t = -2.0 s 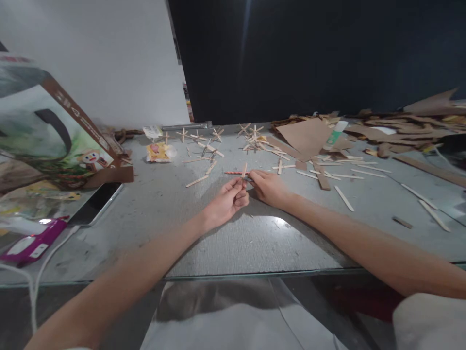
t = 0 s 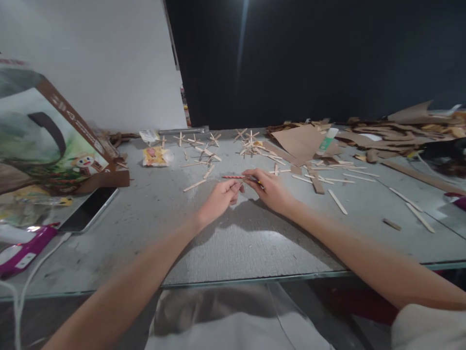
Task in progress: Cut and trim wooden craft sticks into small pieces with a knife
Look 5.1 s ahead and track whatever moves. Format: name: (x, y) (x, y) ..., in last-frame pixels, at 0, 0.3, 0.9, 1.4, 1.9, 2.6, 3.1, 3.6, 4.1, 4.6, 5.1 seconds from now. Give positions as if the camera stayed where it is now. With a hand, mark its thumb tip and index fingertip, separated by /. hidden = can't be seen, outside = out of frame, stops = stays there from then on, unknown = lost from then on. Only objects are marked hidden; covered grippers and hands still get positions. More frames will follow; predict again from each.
yellow and black utility knife: (258, 184) (257, 180) (255, 186) (256, 184) (251, 186) (240, 191) (238, 191) stops
short wooden craft stick: (239, 182) (238, 185) (232, 177) (234, 195) (234, 193) (230, 190) stops
left hand: (244, 180)/(241, 194) (241, 188)/(240, 195) (242, 180)/(238, 183) (242, 195)/(235, 199) (234, 194)/(236, 196) (229, 192)/(232, 193) stops
right hand: (247, 180)/(243, 177) (245, 180)/(246, 183) (240, 183)/(246, 191) (239, 183)/(243, 191) (246, 186)/(246, 184) (248, 197)/(239, 192) (245, 197)/(238, 193) (247, 198)/(238, 192) (248, 202)/(241, 195) (247, 203)/(240, 199) (246, 200)/(239, 199)

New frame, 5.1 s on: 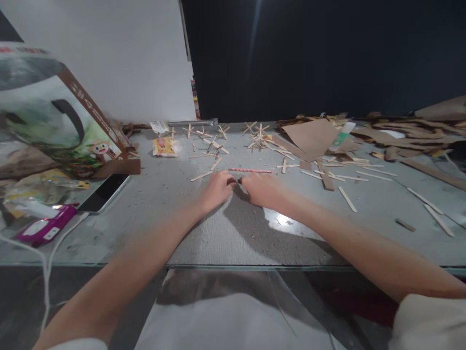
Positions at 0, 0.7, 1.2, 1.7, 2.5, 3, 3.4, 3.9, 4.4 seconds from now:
yellow and black utility knife: (241, 181) (241, 182) (242, 182) (247, 188) (258, 194) (261, 171) (261, 166) (261, 165) (258, 167)
short wooden craft stick: (236, 182) (236, 182) (236, 182) (236, 181) (237, 180) (235, 172) (235, 169) (234, 163) (237, 164)
left hand: (233, 185)/(238, 187) (234, 184)/(237, 189) (234, 183)/(238, 187) (234, 184)/(238, 187) (235, 183)/(237, 187) (239, 178)/(237, 180) (244, 172)/(240, 169) (241, 165)/(238, 161) (245, 164)/(242, 168)
right hand: (250, 192)/(244, 190) (248, 191)/(244, 189) (248, 194)/(244, 190) (249, 190)/(244, 193) (244, 186)/(246, 189) (247, 174)/(256, 178) (246, 167)/(258, 175) (243, 163)/(251, 172) (244, 163)/(251, 173)

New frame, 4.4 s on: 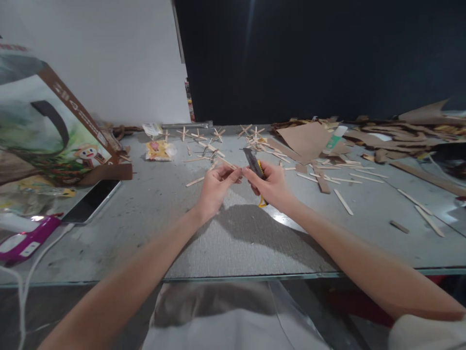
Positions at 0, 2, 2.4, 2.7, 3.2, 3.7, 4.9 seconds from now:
yellow and black utility knife: (256, 172) (243, 182) (244, 185) (242, 185) (241, 184) (242, 185) (249, 186)
short wooden craft stick: (234, 169) (229, 183) stops
left hand: (243, 169)/(239, 173) (227, 191)/(231, 183) stops
right hand: (242, 168)/(249, 178) (247, 183)/(240, 182) (247, 184)/(243, 186) (246, 186)/(247, 190) (247, 185)/(248, 186) (245, 187)/(247, 188) (241, 185)/(246, 194)

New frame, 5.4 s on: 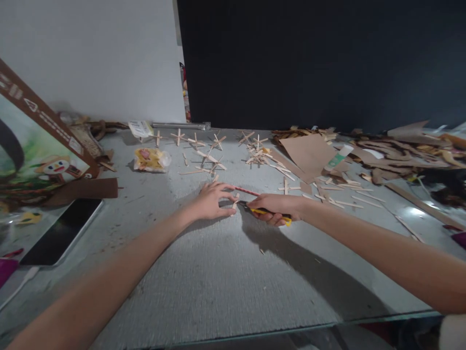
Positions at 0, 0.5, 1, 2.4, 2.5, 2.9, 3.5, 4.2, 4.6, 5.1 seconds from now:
yellow and black utility knife: (264, 212) (257, 205) (251, 205) (264, 205) (262, 208) (247, 215) stops
short wooden craft stick: (236, 202) (237, 202) (236, 203) (235, 213) stops
left hand: (236, 212)/(236, 206) (235, 212)/(236, 204) (236, 212)/(236, 204) (236, 224)/(238, 210) (236, 225)/(237, 211) (236, 225)/(239, 209) (236, 225)/(241, 209) (239, 221)/(237, 212) (237, 227)/(238, 210) (242, 229)/(240, 210)
right hand: (244, 207)/(259, 214) (250, 207)/(257, 214) (248, 209)/(257, 217) (262, 210)/(258, 207) (262, 212)/(255, 209) (254, 219)/(246, 214) (256, 220)/(248, 215) (262, 221)/(248, 216) (265, 220)/(249, 216) (263, 221)/(244, 215)

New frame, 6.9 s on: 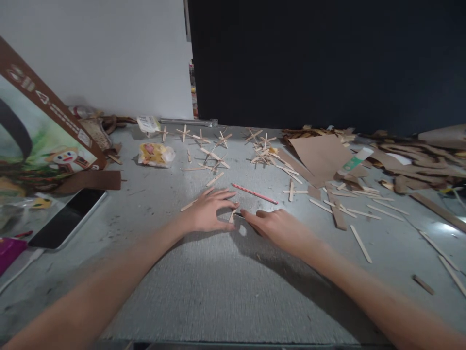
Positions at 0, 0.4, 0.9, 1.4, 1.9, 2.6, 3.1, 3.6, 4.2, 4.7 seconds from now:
yellow and black utility knife: (242, 215) (244, 217) (244, 215) (242, 217) (244, 217) (246, 218) (261, 208) (265, 210) (273, 213) (259, 237)
short wooden craft stick: (233, 214) (233, 214) (233, 214) (233, 215) (233, 214) (233, 214) (228, 214) (233, 205) (249, 207) (234, 200)
left hand: (238, 230)/(239, 210) (237, 229)/(238, 211) (236, 229)/(239, 211) (237, 230)/(238, 212) (237, 229)/(238, 211) (236, 227)/(238, 205) (217, 216)/(212, 223) (228, 216)/(228, 226) (249, 223)/(247, 221) (238, 213)/(233, 216)
right hand: (259, 224)/(242, 214) (260, 224)/(244, 214) (261, 224)/(243, 214) (262, 224)/(242, 217) (261, 225)/(244, 215) (259, 224)/(246, 216) (258, 211)/(256, 211) (252, 212)/(253, 205) (257, 204)/(259, 212) (248, 229)/(248, 238)

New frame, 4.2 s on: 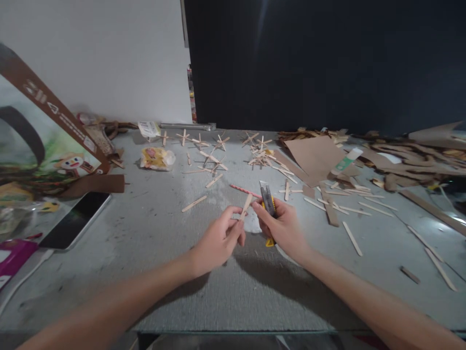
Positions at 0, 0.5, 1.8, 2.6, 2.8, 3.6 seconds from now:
yellow and black utility knife: (269, 211) (256, 233) (257, 244) (258, 235) (262, 226) (267, 228)
short wooden craft stick: (246, 206) (232, 200) (236, 201) (236, 199) (236, 200) (241, 202)
left hand: (246, 220)/(245, 220) (236, 212)/(232, 215) (231, 210)/(232, 217) (235, 206)/(234, 215) (236, 206)/(234, 218) (241, 212)/(245, 215)
right hand: (254, 203)/(256, 211) (245, 227)/(246, 235) (243, 225)/(241, 233) (251, 219)/(249, 227) (253, 213)/(249, 219) (259, 207)/(257, 216)

